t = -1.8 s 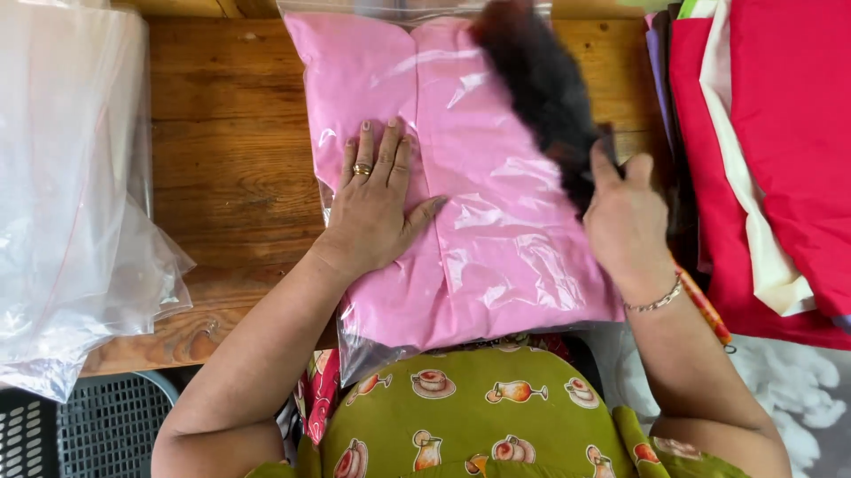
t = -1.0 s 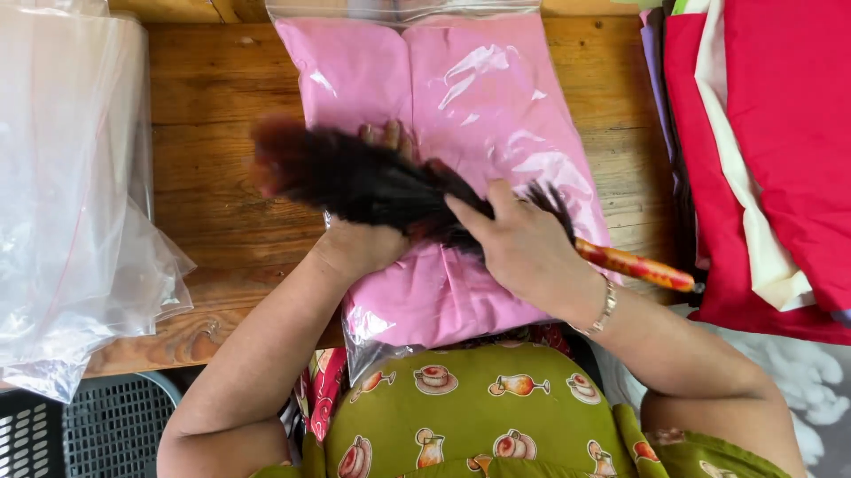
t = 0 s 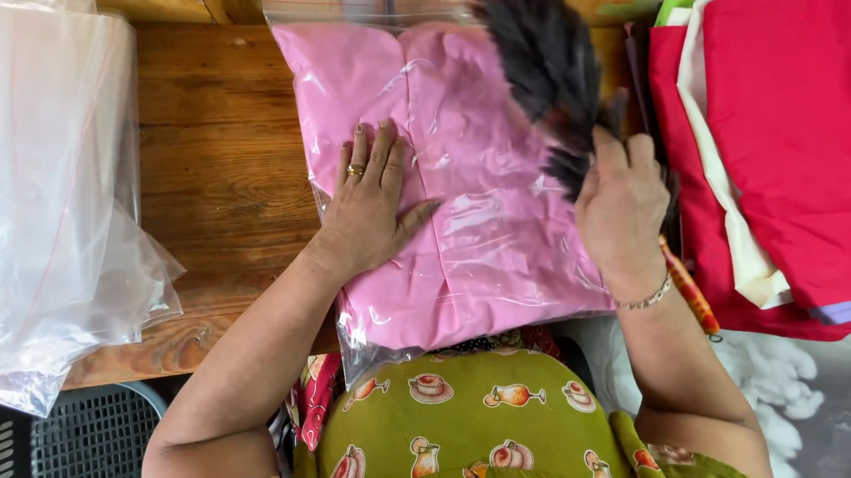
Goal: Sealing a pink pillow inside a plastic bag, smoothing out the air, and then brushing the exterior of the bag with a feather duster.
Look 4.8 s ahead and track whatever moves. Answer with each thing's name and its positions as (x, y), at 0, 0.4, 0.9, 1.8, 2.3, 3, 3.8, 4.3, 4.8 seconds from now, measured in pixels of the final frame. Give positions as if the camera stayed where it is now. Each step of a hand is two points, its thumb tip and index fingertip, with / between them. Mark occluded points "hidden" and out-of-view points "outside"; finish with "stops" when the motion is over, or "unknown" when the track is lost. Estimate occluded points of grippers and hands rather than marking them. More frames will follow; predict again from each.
black feather duster with orange handle: (585, 139) (447, 194) (444, 169) (555, 156) (567, 164) (471, 196) (560, 169) (510, 168) (562, 152)
left hand: (438, 209)/(401, 139) (433, 202)/(408, 160) (426, 204)/(428, 163) (451, 238)/(405, 136) (434, 228)/(385, 129) (467, 270)/(425, 194) (466, 276)/(435, 180) (465, 274)/(433, 182) (470, 266)/(435, 177)
right hand: (597, 169)/(595, 131) (473, 230)/(477, 178) (502, 243)/(486, 200) (568, 208)/(567, 170) (588, 216)/(588, 176) (529, 254)/(515, 224) (583, 226)/(591, 182) (539, 210)/(531, 164) (582, 208)/(582, 172)

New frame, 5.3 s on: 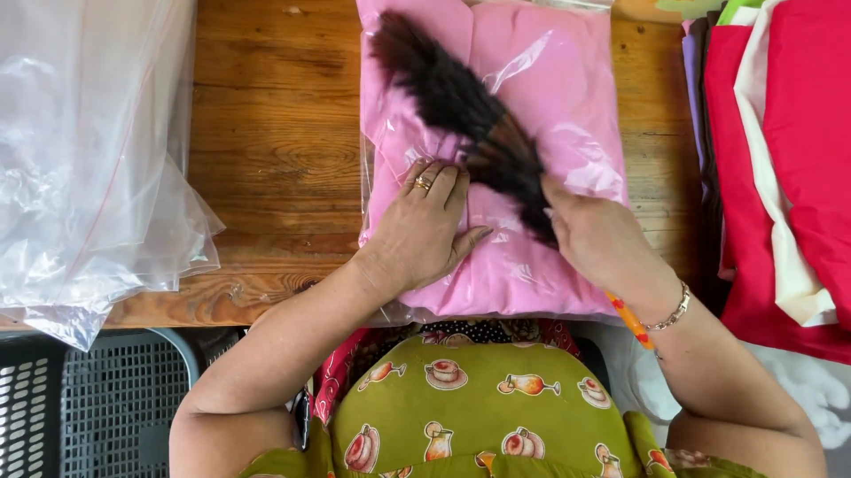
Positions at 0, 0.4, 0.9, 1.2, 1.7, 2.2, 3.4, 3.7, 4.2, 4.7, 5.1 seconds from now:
pink pillow in clear plastic bag: (493, 159) (492, 157) (497, 154) (495, 152) (488, 163) (479, 168) (456, 153) stops
black feather duster with orange handle: (512, 166) (562, 173) (549, 171) (577, 172) (608, 160) (605, 163) (532, 193) (607, 153) (616, 148) (614, 139) (624, 141)
left hand: (490, 232)/(466, 173) (493, 233)/(474, 161) (493, 234)/(474, 161) (496, 232)/(478, 158) (515, 214)/(493, 154) (477, 252)/(488, 142) (465, 134)/(412, 72) (477, 135)/(423, 68) (466, 139)/(422, 73) (478, 154)/(428, 83) (468, 151)/(418, 81)
right hand: (558, 218)/(543, 182) (587, 237)/(588, 193) (573, 241)/(573, 193) (584, 245)/(582, 201) (612, 226)/(622, 178) (612, 227)/(612, 183) (576, 262)/(559, 208) (603, 225)/(617, 179) (614, 197)/(611, 163) (616, 194)/(611, 155) (636, 192)/(635, 156)

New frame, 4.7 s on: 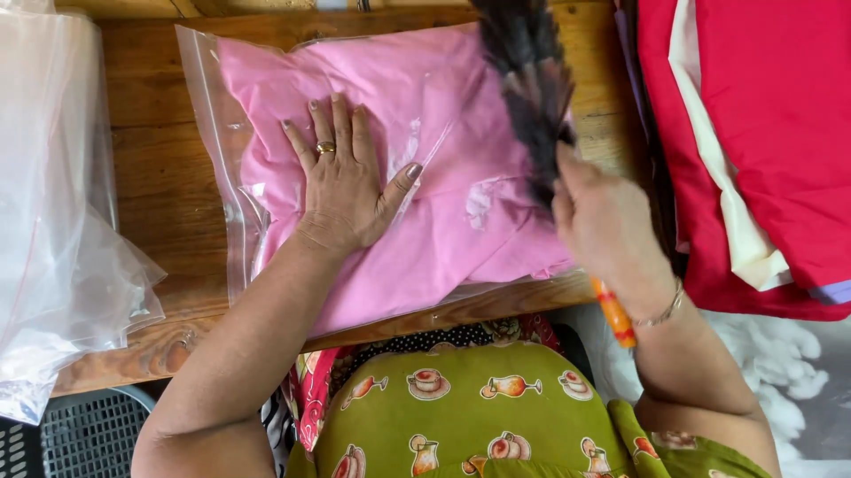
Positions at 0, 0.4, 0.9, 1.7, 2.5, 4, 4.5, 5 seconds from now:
pink pillow in clear plastic bag: (396, 173) (396, 171) (393, 170) (412, 172) (415, 185) (356, 176) (462, 72) (387, 136)
black feather duster with orange handle: (548, 133) (564, 130) (561, 130) (448, 179) (563, 127) (580, 100) stops
left hand: (414, 165)/(356, 98) (405, 163)/(345, 96) (417, 172)/(348, 97) (419, 202)/(379, 124) (433, 179)/(395, 109) (451, 226)/(374, 143) (451, 101)/outside (324, 131)/(194, 93)
right hand: (561, 185)/(551, 146) (585, 178)/(581, 141) (580, 177)/(579, 137) (502, 233)/(483, 194) (587, 176)/(587, 140) (455, 128)/(468, 109) (593, 15)/(551, 21) (465, 340)/(440, 301)

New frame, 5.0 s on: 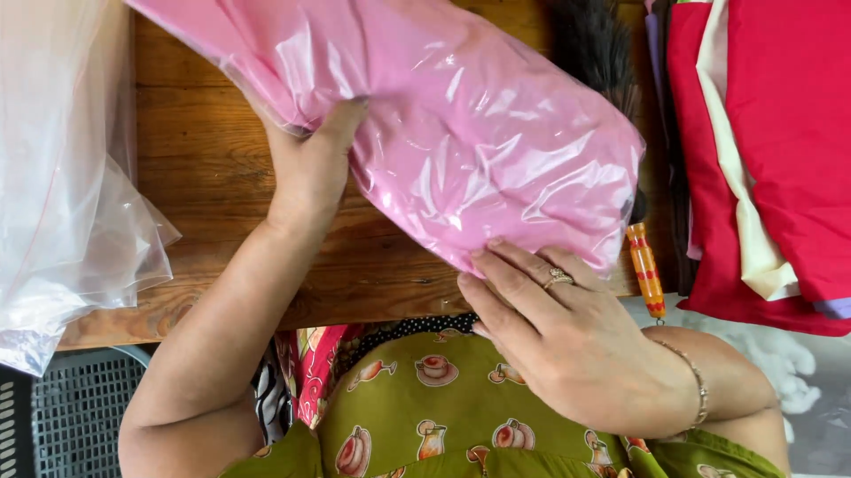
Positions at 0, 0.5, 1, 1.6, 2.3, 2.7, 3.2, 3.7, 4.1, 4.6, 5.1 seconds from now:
pink pillow in clear plastic bag: (425, 113) (415, 161) (438, 174) (434, 168) (435, 163) (434, 160) (425, 160) (429, 159) (434, 162) stops
black feather duster with orange handle: (616, 106) (610, 118) (624, 108) (553, 117) (548, 123) (566, 139) (543, 145) (587, 123) (514, 128) (468, 195) (480, 207)
left hand: (358, 105)/(231, 55) (316, 141)/(310, 129) (356, 124)/(344, 43) (466, 229)/(436, 153) (468, 233)/(430, 157) (446, 222)/(362, 130) (410, 211)/(363, 106) (445, 201)/(390, 111) (468, 221)/(406, 130) (468, 217)/(413, 129) (469, 230)/(407, 133)
right hand: (487, 321)/(466, 281) (614, 165)/(662, 119) (636, 154)/(650, 110) (570, 139)/(553, 112) (568, 148)/(560, 124) (591, 175)/(580, 144) (555, 176)/(548, 159) (604, 160)/(606, 121) (540, 142)/(514, 117) (500, 217)/(477, 192) (507, 236)/(496, 208)

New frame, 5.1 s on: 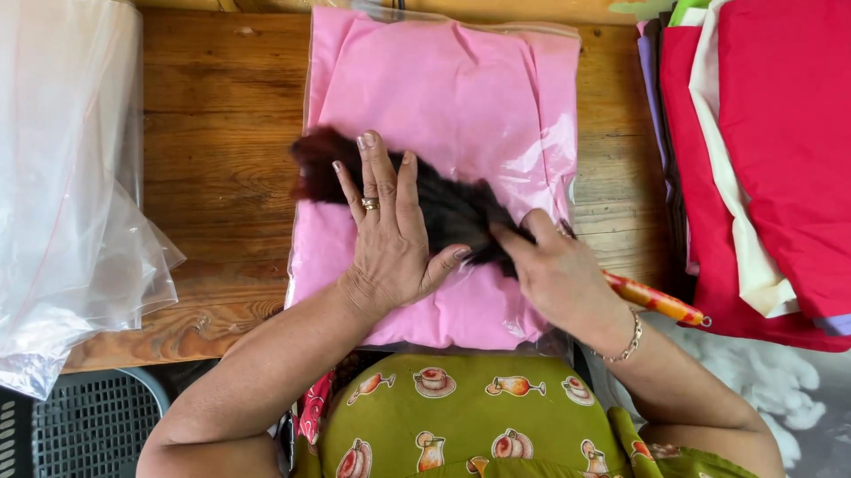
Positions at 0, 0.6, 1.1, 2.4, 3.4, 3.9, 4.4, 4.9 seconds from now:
pink pillow in clear plastic bag: (436, 179) (432, 179) (427, 176) (427, 190) (390, 189) (390, 206) (381, 205) (380, 205)
black feather duster with orange handle: (479, 226) (486, 233) (475, 237) (533, 166) (620, 145) stops
left hand: (468, 250)/(406, 156) (436, 250)/(390, 153) (467, 272)/(429, 172) (439, 190)/(424, 98) (414, 161)/(386, 94) (414, 221)/(379, 202) (508, 213)/(503, 145) (517, 233)/(508, 152)
right hand: (506, 254)/(495, 226) (526, 257)/(513, 232) (516, 262)/(504, 237) (540, 200)/(541, 184) (447, 296)/(475, 207) (541, 170)/(563, 173) (549, 112)/(537, 112) (558, 77)/(523, 77)

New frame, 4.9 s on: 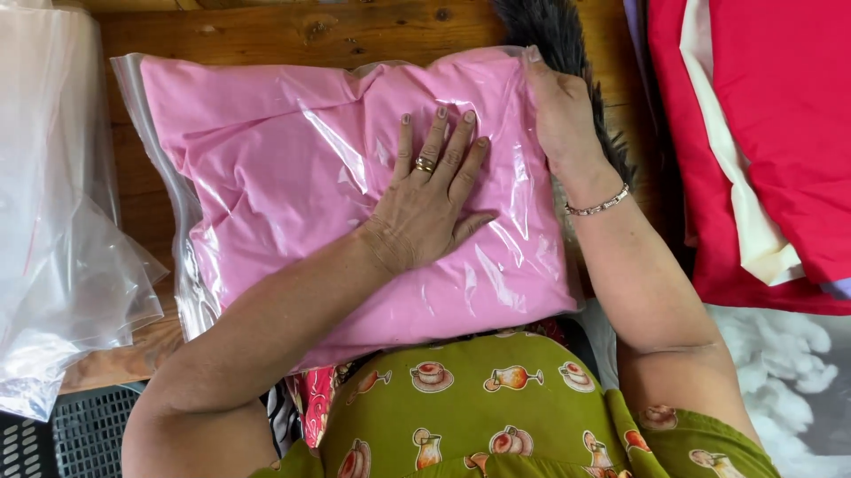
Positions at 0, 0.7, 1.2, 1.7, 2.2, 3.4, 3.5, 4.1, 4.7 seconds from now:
left hand: (502, 219)/(487, 135) (418, 159)/(372, 88) (378, 173)/(356, 118) (403, 178)/(394, 132) (410, 182)/(394, 127) (417, 174)/(395, 113) (416, 169)/(386, 101) (376, 139)/(335, 81) (358, 139)/(322, 73)
right hand: (531, 50)/(497, 54) (493, 84)/(551, 8) (405, 218)/(407, 166) (434, 147)/(442, 126) (426, 168)/(421, 140) (529, 95)/(521, 115) (526, 91)/(492, 75) (413, 191)/(410, 124) (393, 267)/(384, 183)

